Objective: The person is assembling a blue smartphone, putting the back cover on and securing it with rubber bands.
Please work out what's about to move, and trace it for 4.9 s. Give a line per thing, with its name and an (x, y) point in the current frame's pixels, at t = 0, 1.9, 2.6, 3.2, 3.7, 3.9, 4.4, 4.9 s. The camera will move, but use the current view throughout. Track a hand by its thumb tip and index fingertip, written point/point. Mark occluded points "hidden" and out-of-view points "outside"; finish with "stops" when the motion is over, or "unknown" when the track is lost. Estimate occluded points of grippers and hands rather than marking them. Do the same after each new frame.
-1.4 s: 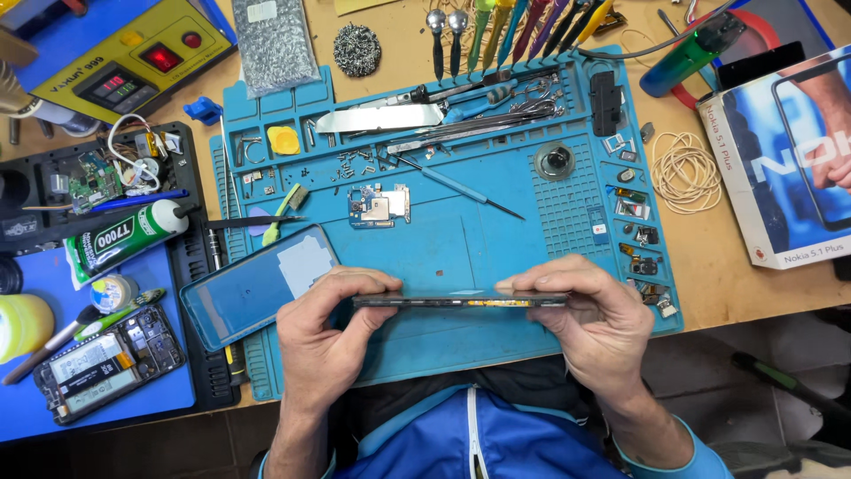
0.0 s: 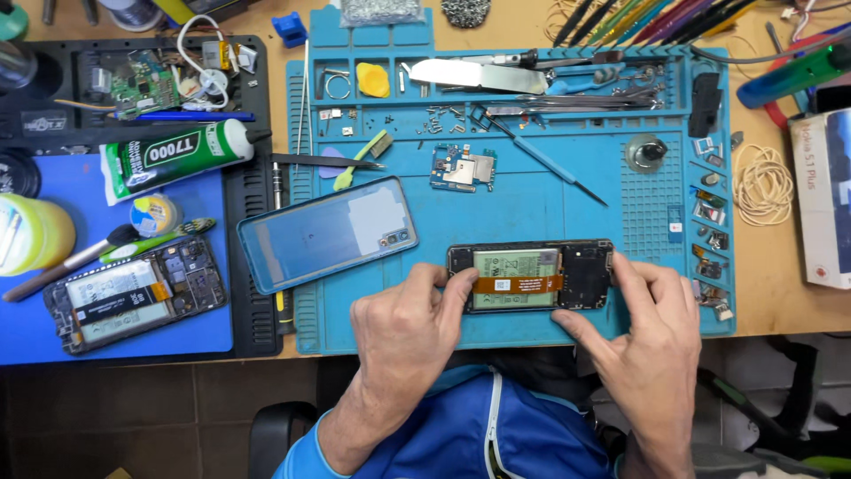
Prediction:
light green toothbrush: (362, 160) hidden hidden (509, 213) (532, 250) (539, 285) (560, 271) (534, 183)
left hand: (474, 281)/(443, 298) (407, 140)/(379, 144) (556, 187)/(534, 193) (514, 213)/(507, 217) (558, 286)/(529, 283) (551, 293)/(526, 289) (561, 276)/(549, 278) (541, 196)/(520, 204)
right hand: (563, 316)/(617, 261) outside (666, 297)/(649, 315) (675, 290)/(663, 307) (680, 289)/(663, 308) (685, 290)/(668, 308) (689, 290)/(677, 303) (700, 313)/(666, 332)

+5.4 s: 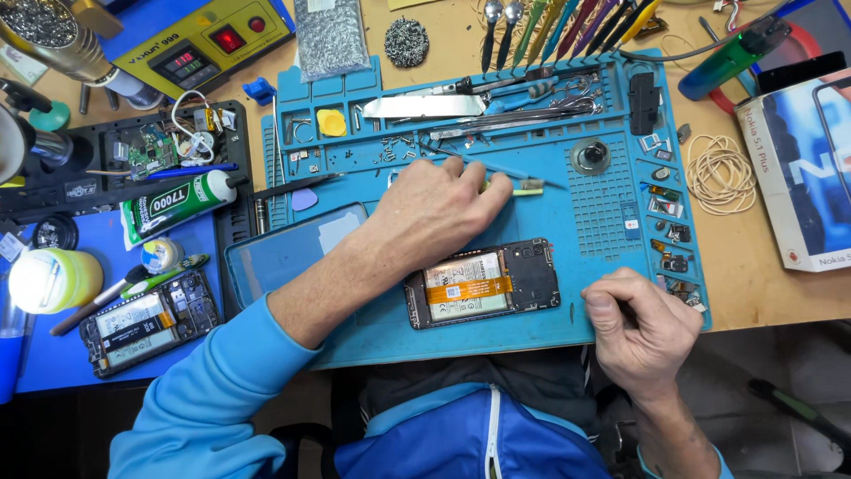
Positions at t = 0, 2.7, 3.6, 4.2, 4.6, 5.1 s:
blue phone back cover: (290, 255) (84, 353) (129, 340) stops
black and yellow screwdriver: (261, 220) (261, 220) (261, 220) (261, 220) (261, 220) (258, 276)
left hand: (477, 198)/(488, 190) (200, 286)/(175, 276) (423, 321)/(394, 277) (413, 348)/(392, 298) (200, 302)/(185, 298) (258, 323)/(244, 345)
right hand: (596, 295)/(594, 309) (617, 263)/(619, 263) (580, 297)/(590, 292) (571, 296)/(581, 290) (586, 286)/(591, 278) (587, 285)/(594, 276)

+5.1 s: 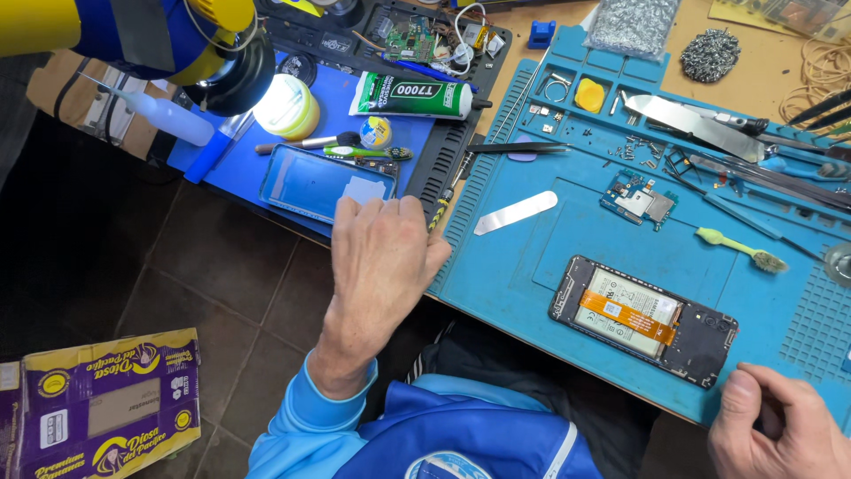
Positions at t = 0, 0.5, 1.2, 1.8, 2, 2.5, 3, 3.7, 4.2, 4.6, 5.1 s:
black and yellow screwdriver: (448, 194) (399, 138) (709, 343) (708, 299) (704, 296) (836, 344) (833, 332) (828, 315) (826, 305) (787, 296) (773, 200)
left hand: (430, 233)/(410, 246) (415, 139)/(394, 139) (730, 370)/(696, 341) (712, 322)/(669, 304) (716, 321)/(665, 301) (825, 351)/(801, 333) (810, 296)/(781, 312) (816, 328)/(776, 296) (778, 318)/(815, 302) (771, 321)/(819, 281) (774, 248)/(784, 227)
right hand: (741, 377)/(752, 373) (745, 372)/(746, 375) (785, 391)/(773, 385) (784, 393)/(776, 390) (780, 392)/(773, 389) outside (845, 312)/(800, 302) (816, 357)/(792, 302) (803, 332)/(808, 287) (831, 343)/(824, 264) (707, 316)/(733, 292)

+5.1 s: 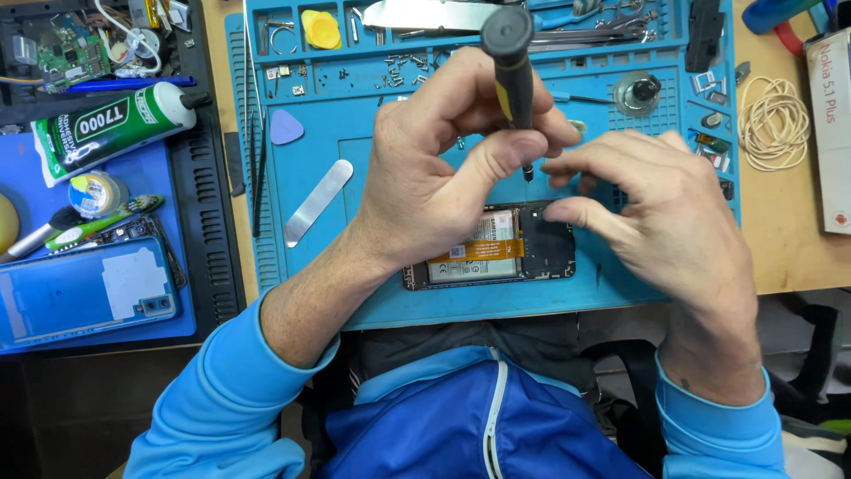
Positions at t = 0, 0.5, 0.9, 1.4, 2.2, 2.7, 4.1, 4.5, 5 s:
black and yellow screwdriver: (515, 90) (478, 67) (539, 131) (566, 159) hidden hidden (588, 199) (637, 190) (528, 53)
left hand: (540, 144)/(538, 116) (519, 110)/(504, 92) (557, 173)/(556, 154) (597, 193)/(587, 171) (611, 208)/(617, 162) (619, 197)/(626, 177) (640, 221)/(622, 165) (649, 208)/(637, 199) (570, 105)/(563, 91)
right hand: (543, 219)/(554, 183) (537, 156)/(552, 154) (589, 161)/(588, 158) (668, 197)/(663, 113) (599, 225)/(640, 157) (679, 201)/(669, 193) (642, 223)/(646, 139) (685, 161)/(693, 78) (559, 164)/(565, 176)

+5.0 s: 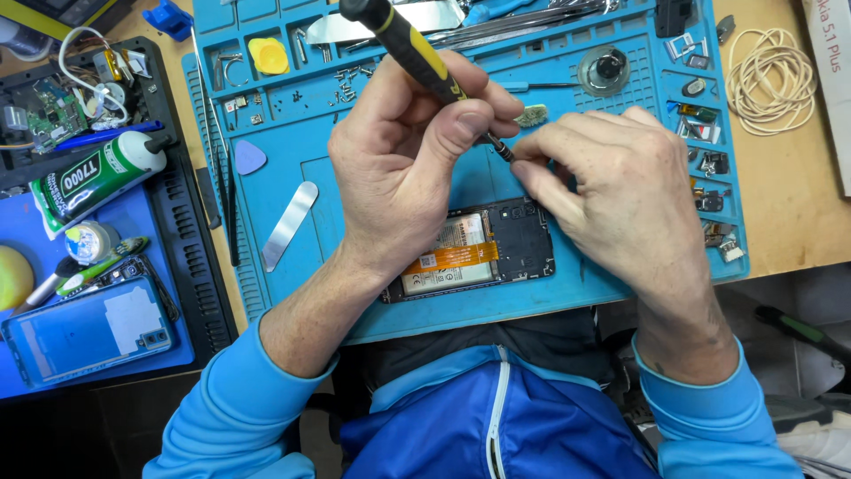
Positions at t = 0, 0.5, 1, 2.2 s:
black and yellow screwdriver: (428, 64) (398, 69) (447, 78) (484, 140)
left hand: (479, 113)/(479, 96) (452, 104)/(446, 99) (493, 118)/(486, 109) (531, 188)/(529, 171)
right hand: (518, 161)/(525, 173) (498, 144)/(511, 153) (530, 154)/(523, 140) (659, 136)/(647, 140)

